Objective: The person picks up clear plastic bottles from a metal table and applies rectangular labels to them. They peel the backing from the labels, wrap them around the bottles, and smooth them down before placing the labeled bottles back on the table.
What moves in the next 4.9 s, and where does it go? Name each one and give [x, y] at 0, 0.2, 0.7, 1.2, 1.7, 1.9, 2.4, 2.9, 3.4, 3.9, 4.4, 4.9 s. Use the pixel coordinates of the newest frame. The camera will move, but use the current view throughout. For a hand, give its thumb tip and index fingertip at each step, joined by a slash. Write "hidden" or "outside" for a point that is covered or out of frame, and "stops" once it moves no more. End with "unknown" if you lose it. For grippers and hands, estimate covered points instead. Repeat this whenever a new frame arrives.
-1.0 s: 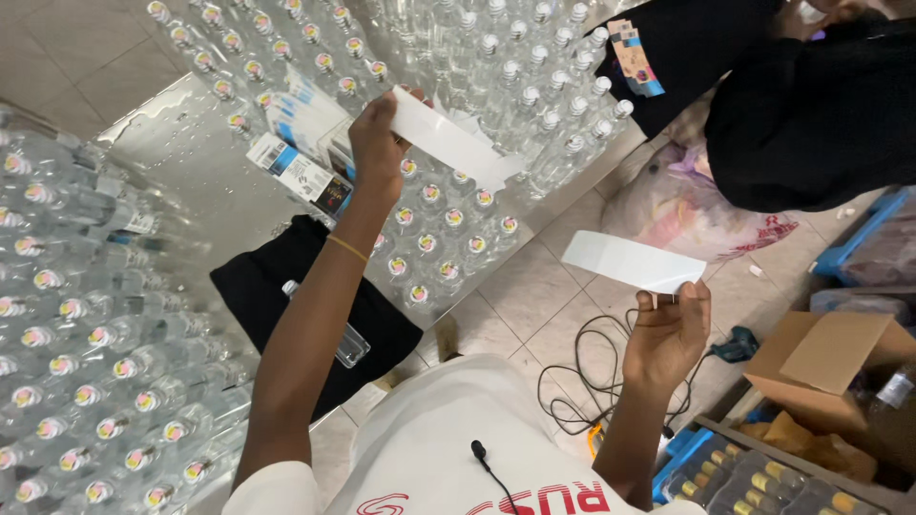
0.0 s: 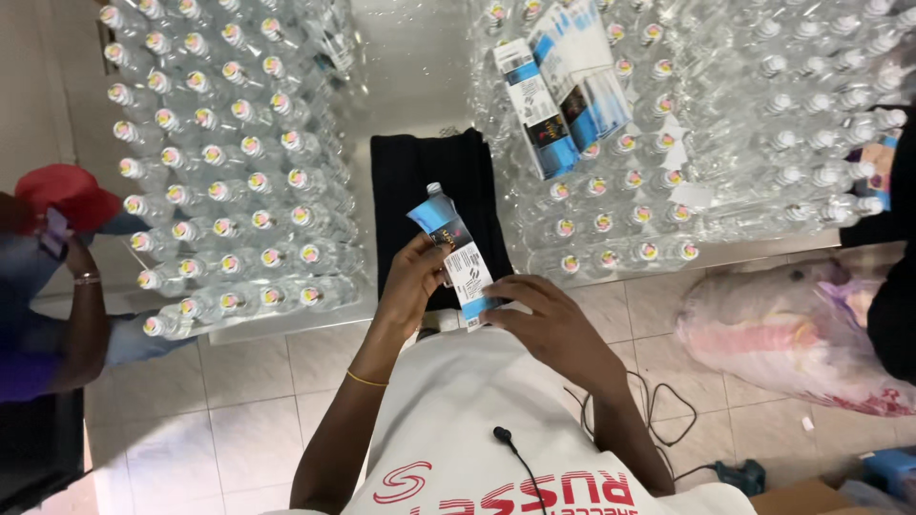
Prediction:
clear plastic bottle with white cap: [445, 226] [445, 226] [445, 226] [445, 226] [445, 226] [445, 226] [443, 229] [438, 245] [436, 253] [461, 213] [430, 215] [356, 58]
blue, black and white label: [458, 257] [440, 249] [451, 265] [452, 262] [451, 263] [450, 261] [445, 260] [456, 275] [453, 274] [424, 231] [413, 244] [353, 85]
left hand: [450, 247]/[454, 237] [419, 246]/[422, 242] [435, 267]/[437, 277] [438, 272]/[436, 272] [437, 271]/[423, 271] [438, 270]/[427, 268] [439, 261]/[437, 270] [428, 247]/[420, 227] [450, 252]/[422, 231] [442, 282]/[409, 243] [434, 249]/[406, 219] [416, 292]/[407, 269]
right hand: [500, 315]/[482, 314] [506, 277]/[499, 253] [474, 260]/[472, 266] [470, 245]/[473, 253] [471, 246]/[474, 254] [470, 245]/[473, 253] [456, 252]/[482, 246] [463, 280]/[485, 243] [436, 288]/[453, 242] [422, 250]/[440, 216] [411, 245]/[422, 211] [342, 74]/[353, 41]

